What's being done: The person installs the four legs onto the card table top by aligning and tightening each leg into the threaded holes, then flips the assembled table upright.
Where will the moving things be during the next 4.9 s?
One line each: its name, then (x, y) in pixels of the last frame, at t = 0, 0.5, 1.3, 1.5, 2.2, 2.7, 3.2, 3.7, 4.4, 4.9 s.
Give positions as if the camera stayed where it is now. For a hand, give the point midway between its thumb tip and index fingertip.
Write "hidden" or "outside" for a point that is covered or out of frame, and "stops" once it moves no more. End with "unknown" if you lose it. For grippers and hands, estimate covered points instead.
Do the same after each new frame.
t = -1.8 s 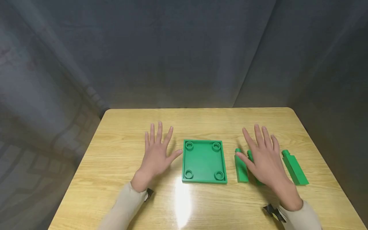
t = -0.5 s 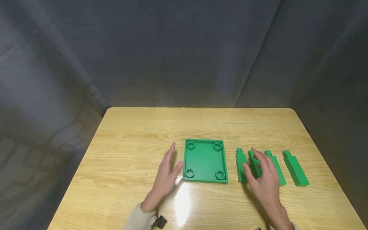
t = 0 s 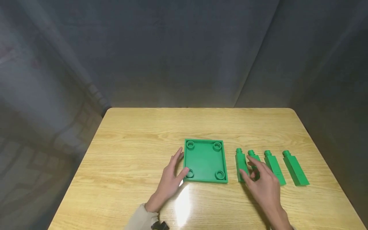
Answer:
green square table leg: (241, 165) (241, 165) (241, 165) (242, 165) (243, 162) (244, 160) (246, 161) (245, 155) (218, 140) (201, 132)
left hand: (186, 159) (189, 162) (193, 166) (193, 166) unknown
right hand: (247, 165) (245, 169) (243, 173) (243, 173) (253, 167) (260, 163) (260, 159) (255, 148) (223, 130) (204, 123)

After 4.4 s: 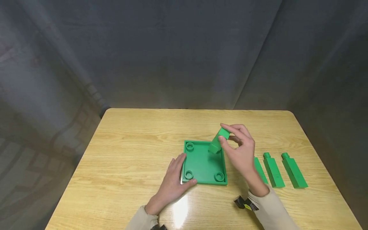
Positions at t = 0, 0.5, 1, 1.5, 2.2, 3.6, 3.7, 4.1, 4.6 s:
green square table leg: (219, 141) (201, 134) (191, 136) (191, 138) stops
right hand: (224, 132) (204, 124) (193, 129) (191, 132) (192, 133) (191, 131) (191, 132) (190, 135) (192, 129)

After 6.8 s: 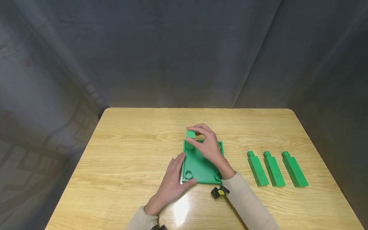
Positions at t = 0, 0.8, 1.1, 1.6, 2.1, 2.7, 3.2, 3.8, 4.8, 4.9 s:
right hand: (188, 135) (190, 132) (189, 134) (188, 134) (188, 134) (191, 131) (215, 142) (255, 157) (264, 163) (263, 164)

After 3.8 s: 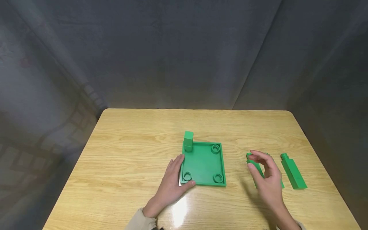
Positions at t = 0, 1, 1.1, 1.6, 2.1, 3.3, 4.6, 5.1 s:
green square table leg: (257, 169) (257, 169) (257, 169) (257, 169) (256, 170) (255, 172) (237, 147) (224, 140)
right hand: (254, 159) (263, 165) (262, 166) (260, 170) (259, 173) (265, 169) (240, 141) (227, 133)

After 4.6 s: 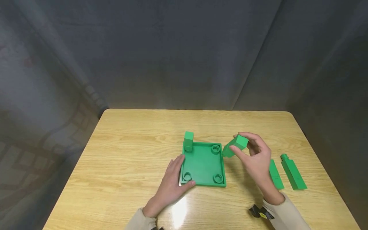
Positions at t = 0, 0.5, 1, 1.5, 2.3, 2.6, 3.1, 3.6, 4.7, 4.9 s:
green square table leg: (235, 146) (222, 140) (221, 140) (219, 141) stops
right hand: (239, 141) (226, 133) (223, 133) (219, 135) (223, 133) (224, 134) (224, 136) (226, 132) stops

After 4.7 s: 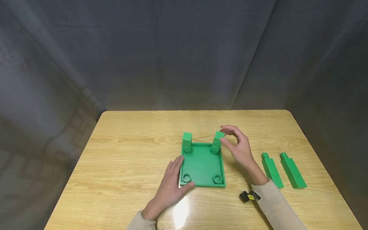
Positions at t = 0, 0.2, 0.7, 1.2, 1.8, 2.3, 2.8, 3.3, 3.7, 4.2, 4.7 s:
right hand: (224, 133) (226, 132) (221, 135) (222, 139) (223, 134) (220, 138) (220, 139) (221, 136) (220, 139) (220, 139) (224, 134)

